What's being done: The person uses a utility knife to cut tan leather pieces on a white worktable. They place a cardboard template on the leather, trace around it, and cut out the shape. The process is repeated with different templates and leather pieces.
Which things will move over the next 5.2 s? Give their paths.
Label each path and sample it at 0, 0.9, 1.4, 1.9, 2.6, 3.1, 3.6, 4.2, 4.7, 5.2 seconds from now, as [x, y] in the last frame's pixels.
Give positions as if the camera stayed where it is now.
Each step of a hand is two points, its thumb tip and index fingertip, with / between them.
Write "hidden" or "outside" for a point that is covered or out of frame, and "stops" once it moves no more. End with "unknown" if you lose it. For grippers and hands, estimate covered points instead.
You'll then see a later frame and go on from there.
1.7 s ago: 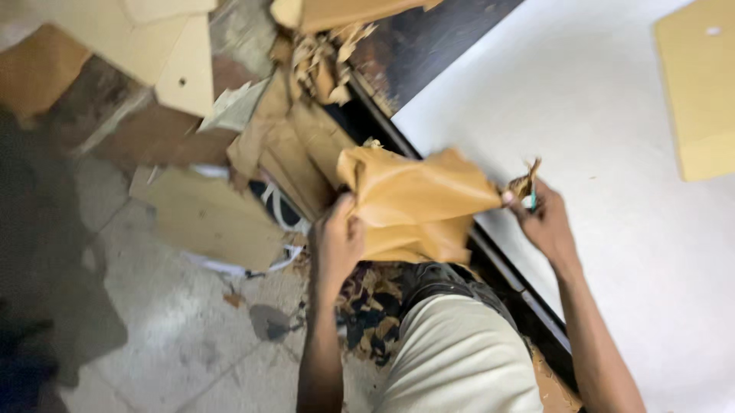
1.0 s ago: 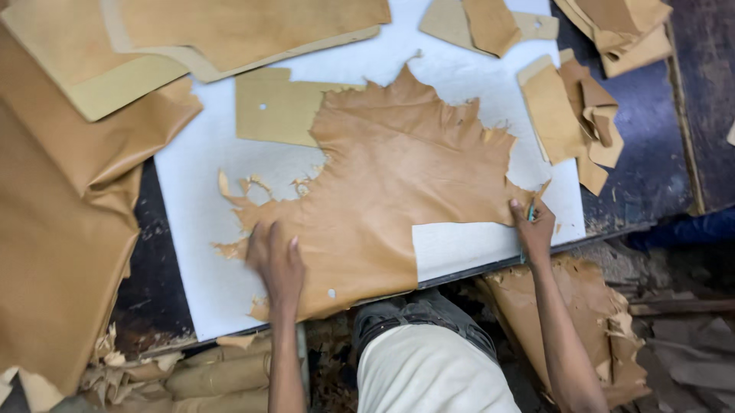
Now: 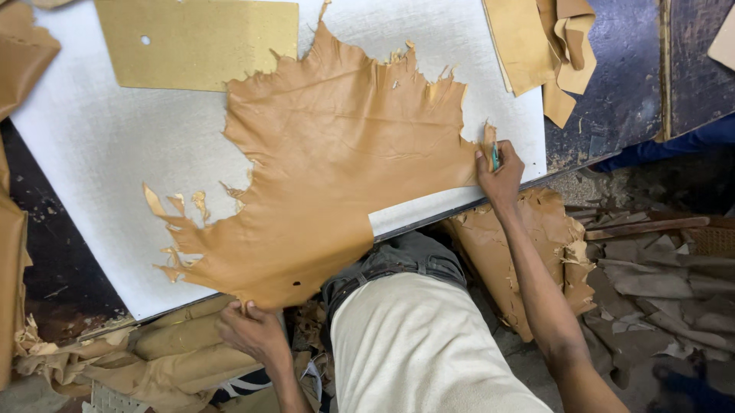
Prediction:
ragged tan leather hide: [333, 166] [307, 163] [311, 165] [318, 161] [329, 146] [345, 141] stops
notched cardboard template with hole: [197, 44] [197, 44] [197, 44] [197, 44] [197, 44] [206, 27] [223, 15] [283, 139] [442, 187] [424, 172]
left hand: [248, 302]/[239, 306] [413, 133]/[382, 108] [411, 162]/[400, 132] [291, 201]/[264, 182] [265, 194]/[253, 175] [155, 72]/[143, 65] [171, 31]/[164, 30] [262, 147]/[236, 145] unknown
right hand: [480, 153]/[491, 158] [483, 161]/[495, 172] [480, 169]/[480, 166] [427, 180]/[445, 169] [371, 148]/[389, 146] [370, 148]/[384, 150] [381, 144]/[396, 144] [422, 164]/[425, 164] [514, 221]/[502, 209] [493, 198]/[491, 186]

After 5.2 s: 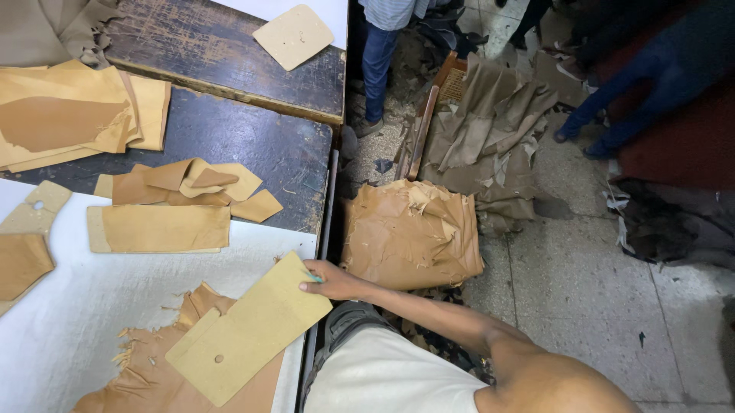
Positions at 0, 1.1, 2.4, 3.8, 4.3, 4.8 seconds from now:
notched cardboard template with hole: [250, 329] [194, 305] outside outside outside outside
left hand: [202, 374]/[161, 384] outside outside outside outside outside
right hand: [298, 286]/[291, 276] [248, 270]/[261, 273] [252, 320]/[251, 300] [267, 361]/[263, 351] outside/[218, 381] outside

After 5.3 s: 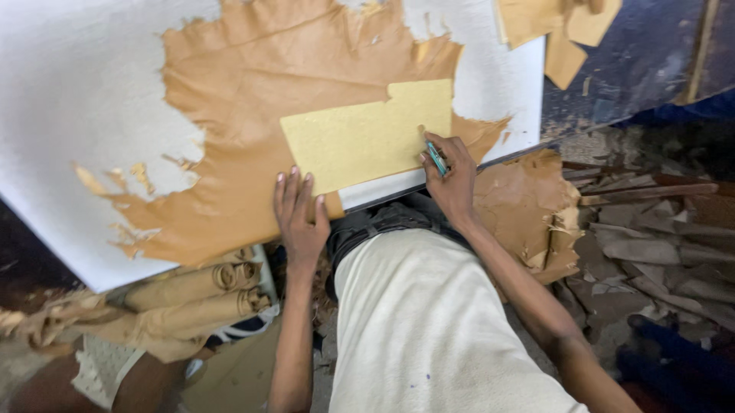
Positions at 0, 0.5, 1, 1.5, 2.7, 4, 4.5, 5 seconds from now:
notched cardboard template with hole: [367, 138] [399, 131] [400, 125] [400, 125] [400, 125] [368, 137] [368, 126] [368, 126]
left hand: [317, 198]/[308, 178] [349, 178]/[343, 153] [443, 120]/[449, 79] [444, 119]/[457, 79] [389, 126]/[394, 95] [306, 189]/[298, 169] [349, 114]/[326, 105] [344, 112]/[326, 102]
right hand: [423, 156]/[428, 134] [474, 132]/[488, 114] [473, 118]/[481, 119] [464, 97]/[467, 108] [485, 143]/[484, 128] [458, 160]/[456, 135] [293, 145]/[293, 125] [291, 121]/[290, 102]

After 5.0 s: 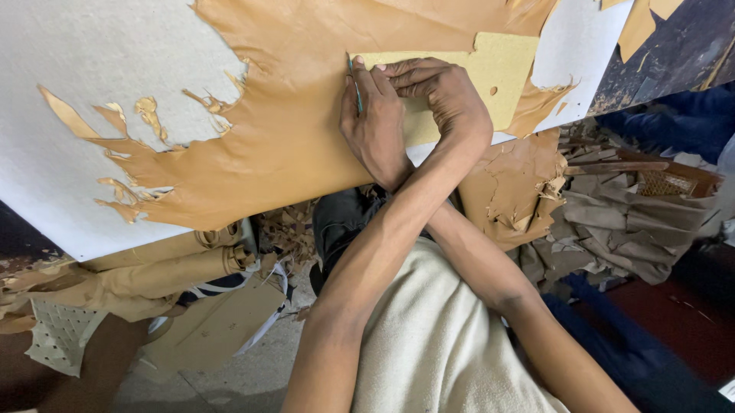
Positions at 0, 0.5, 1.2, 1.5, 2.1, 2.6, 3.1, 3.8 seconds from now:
left hand: [412, 76]/[391, 61] [412, 73]/[396, 62] [415, 49]/[406, 64] [412, 54]/[406, 61] [514, 131]/[552, 58] [491, 110]/[550, 59] [507, 135]/[544, 60] [453, 150]/[375, 102]
right hand: [351, 83]/[354, 58] [381, 172]/[383, 160] [415, 165]/[407, 147] [569, 146]/[554, 122] [549, 84]/[560, 63] [541, 110]/[557, 84] [580, 133]/[580, 119] [387, 80]/[364, 59]

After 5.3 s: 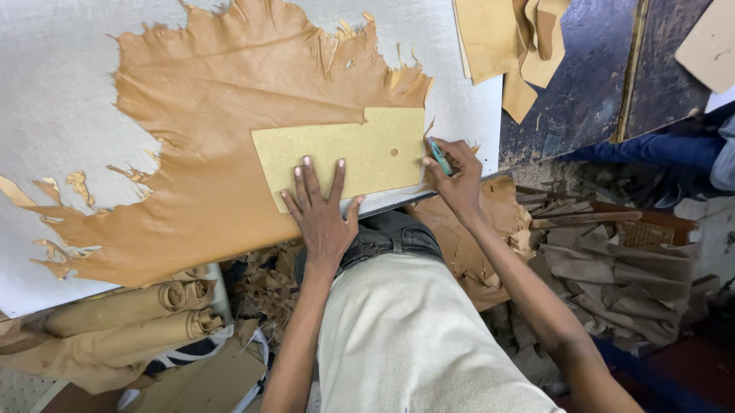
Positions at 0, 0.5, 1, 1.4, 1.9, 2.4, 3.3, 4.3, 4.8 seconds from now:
notched cardboard template with hole: [342, 156] [341, 173] [343, 176] [343, 176] [343, 176] [349, 185] [212, 165] [204, 158] [211, 143]
four-sided tan leather panel: hidden hidden hidden hidden hidden hidden [368, 169] [190, 174] [191, 166]
left hand: [361, 196]/[339, 161] [360, 211]/[343, 182] [362, 213]/[346, 184] [363, 211]/[346, 184] [364, 208]/[348, 180] [292, 213]/[266, 207] [271, 218]/[260, 195] [165, 228]/[158, 222] [168, 220]/[160, 220]
right hand: [423, 159]/[431, 139] [416, 181]/[425, 156] [414, 134]/[406, 111] [399, 135]/[378, 117] [439, 140]/[424, 116] [423, 174]/[423, 164] [441, 161]/[452, 168] [176, 162]/[168, 134] [201, 202]/[184, 164]

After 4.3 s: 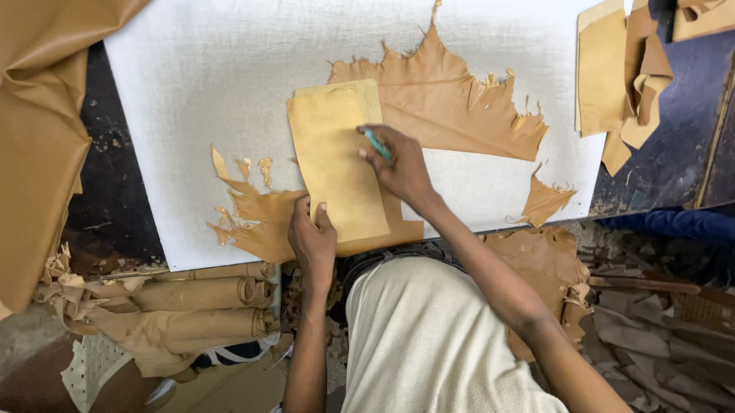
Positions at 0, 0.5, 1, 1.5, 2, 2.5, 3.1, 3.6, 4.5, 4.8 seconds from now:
ragged tan leather hide: [408, 115] [408, 115] [408, 115] [419, 147] [413, 131] [392, 132] stops
notched cardboard template with hole: [350, 155] [351, 145] [364, 145] outside stops
four-sided tan leather panel: [339, 166] [333, 161] [376, 147] outside stops
narrow tapered cardboard template: hidden hidden hidden outside outside outside outside outside [425, 124] [457, 210]
left hand: [324, 205]/[317, 199] [319, 200]/[310, 199] [378, 192]/[351, 165] [470, 115]/[479, 86] [469, 91]/[479, 60] [378, 160]/[357, 134] [376, 156]/[358, 130] [374, 166]/[356, 138] [406, 182]/[392, 157] [383, 246]/[384, 221]
right hand: [360, 150]/[359, 128] [358, 188]/[357, 155] [522, 183]/[525, 174] [544, 136]/[549, 136] [562, 148]/[573, 150] outside outside outside [420, 197]/[416, 191] [505, 183]/[485, 187]

